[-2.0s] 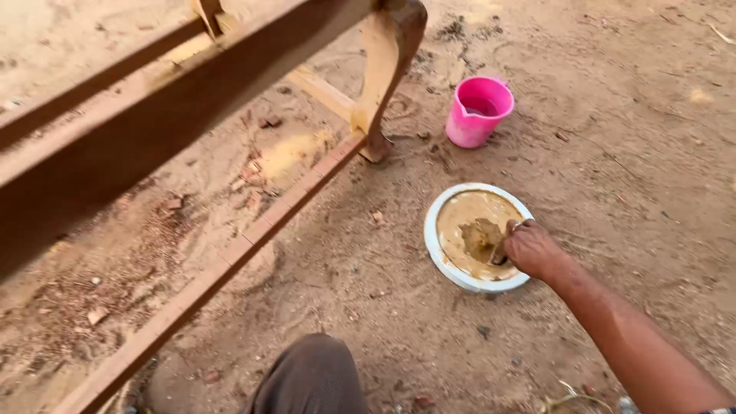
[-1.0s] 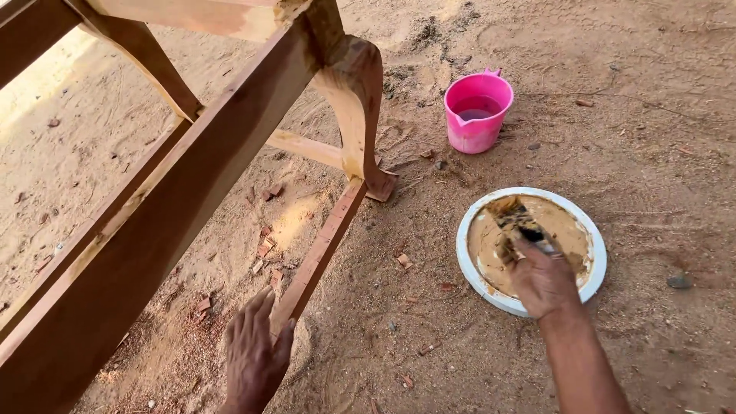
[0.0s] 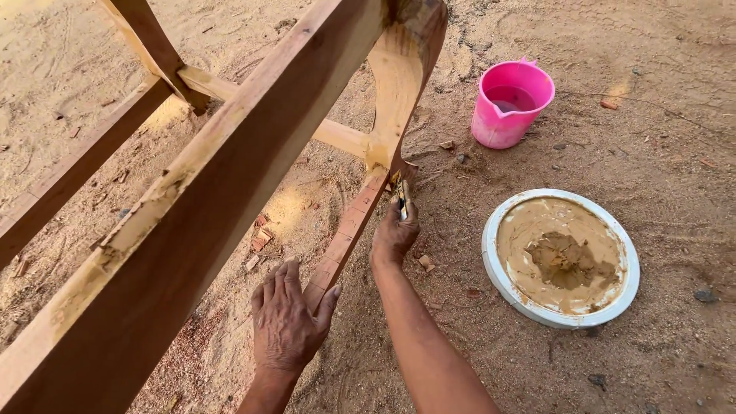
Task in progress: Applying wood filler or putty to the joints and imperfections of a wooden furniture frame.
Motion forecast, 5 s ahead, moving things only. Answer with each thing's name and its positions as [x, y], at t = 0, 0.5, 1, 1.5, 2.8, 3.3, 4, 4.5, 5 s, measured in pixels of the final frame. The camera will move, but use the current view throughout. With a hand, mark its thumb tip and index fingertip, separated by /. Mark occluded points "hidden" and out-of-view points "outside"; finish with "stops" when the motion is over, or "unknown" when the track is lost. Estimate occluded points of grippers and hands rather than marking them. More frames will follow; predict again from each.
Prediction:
putty knife with blue and white handle: [399, 193] [395, 191] [400, 191] [410, 198] [409, 190] [407, 205] [415, 178] [439, 173] [426, 176]
right hand: [395, 198]/[391, 199] [389, 197]/[389, 192] [399, 202]/[398, 186] [410, 208]/[409, 193] [406, 202]/[407, 186] [412, 204]/[411, 203] [421, 177]/[421, 178] [437, 185]/[442, 169] [423, 182]/[421, 172]

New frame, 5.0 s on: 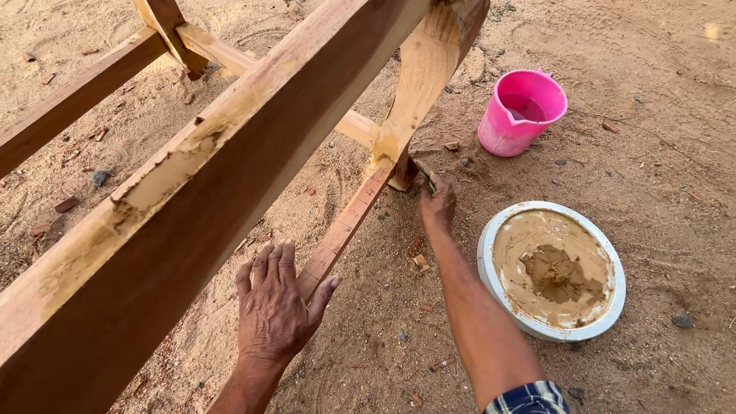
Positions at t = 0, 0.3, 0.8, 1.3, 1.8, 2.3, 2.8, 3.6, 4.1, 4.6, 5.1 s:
putty knife with blue and white handle: [425, 176] [413, 179] [427, 190] [401, 173] [427, 192] [429, 163] [420, 160] [433, 165] [419, 175] [421, 193] [422, 169]
right hand: [422, 181]/[421, 171] [415, 190]/[414, 175] [421, 195]/[422, 184] [395, 177]/[400, 159] [422, 197]/[423, 192] [427, 175]/[433, 175] [422, 155]/[419, 158] [433, 174]/[438, 167] [418, 180]/[416, 168] [420, 196]/[420, 186] [421, 175]/[421, 163]

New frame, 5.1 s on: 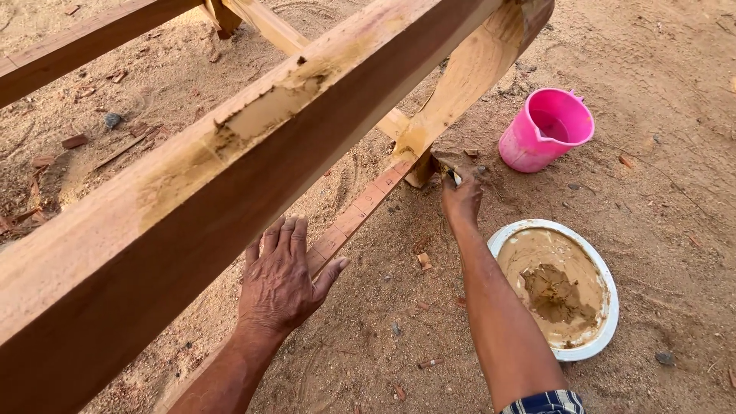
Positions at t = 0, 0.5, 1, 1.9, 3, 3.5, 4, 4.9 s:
putty knife with blue and white handle: [449, 171] [432, 198] [431, 193] [456, 173] [456, 152] [467, 172] [446, 168] [457, 150]
right hand: [446, 178]/[449, 165] [434, 203]/[430, 189] [420, 190]/[427, 178] [457, 183]/[461, 181] [461, 147]/[463, 146] [467, 176]/[470, 178] [445, 179]/[450, 186] [464, 147]/[464, 147]

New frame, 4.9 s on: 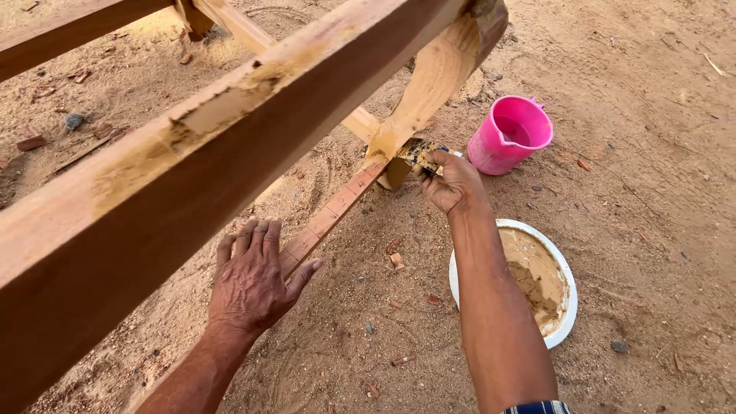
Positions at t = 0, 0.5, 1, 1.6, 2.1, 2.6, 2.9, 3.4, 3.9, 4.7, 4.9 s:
putty knife with blue and white handle: [422, 156] [434, 171] [432, 168] [425, 169] [422, 154] [442, 134] [474, 114] [450, 134] [434, 175] [420, 164] [429, 152]
right hand: [429, 154]/[428, 154] [435, 173]/[436, 173] [430, 172]/[432, 173] [423, 176]/[424, 176] [420, 150]/[416, 151] [445, 127]/[442, 128] [479, 118]/[475, 120] [450, 135]/[454, 130] [431, 178]/[432, 180] [425, 160]/[422, 161] [434, 150]/[431, 151]

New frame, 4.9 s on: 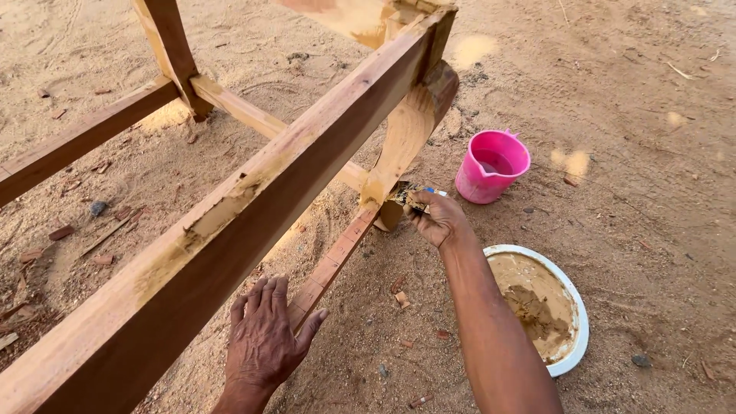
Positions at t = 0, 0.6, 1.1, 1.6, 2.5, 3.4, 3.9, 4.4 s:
putty knife with blue and white handle: [411, 195] [430, 184] [396, 200] [406, 203] [415, 183] [463, 142] [404, 203] [408, 184]
right hand: [415, 193]/[413, 194] [431, 186]/[430, 188] [388, 204]/[384, 205] [410, 217]/[416, 216] [418, 181]/[418, 181] [464, 148]/[462, 152] [406, 216]/[410, 218] [412, 181]/[410, 183]

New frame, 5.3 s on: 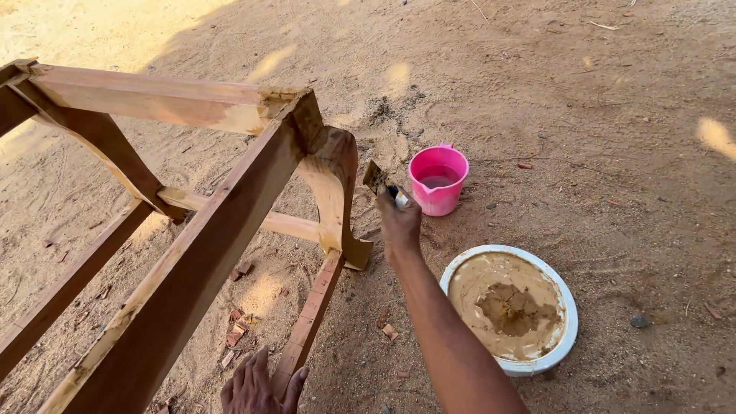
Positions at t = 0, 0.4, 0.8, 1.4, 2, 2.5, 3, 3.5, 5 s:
putty knife with blue and white handle: [384, 185] [361, 214] [384, 239] [367, 228] [377, 236] [371, 230] [376, 201] [386, 158] [380, 230]
left hand: [300, 371]/[262, 347] [298, 369]/[259, 348] [298, 367]/[258, 348] [301, 371]/[259, 350] [304, 367]/[263, 349] [311, 364]/[271, 343] [311, 364]/[271, 344] [313, 358]/[275, 339] [307, 354]/[270, 336]
right hand: [379, 193]/[379, 193] [363, 217]/[361, 219] [386, 247]/[392, 244] [380, 230]/[378, 221] [385, 251]/[387, 246] [372, 227]/[374, 228] [380, 198]/[379, 199] [388, 151]/[390, 154] [382, 229]/[383, 233]

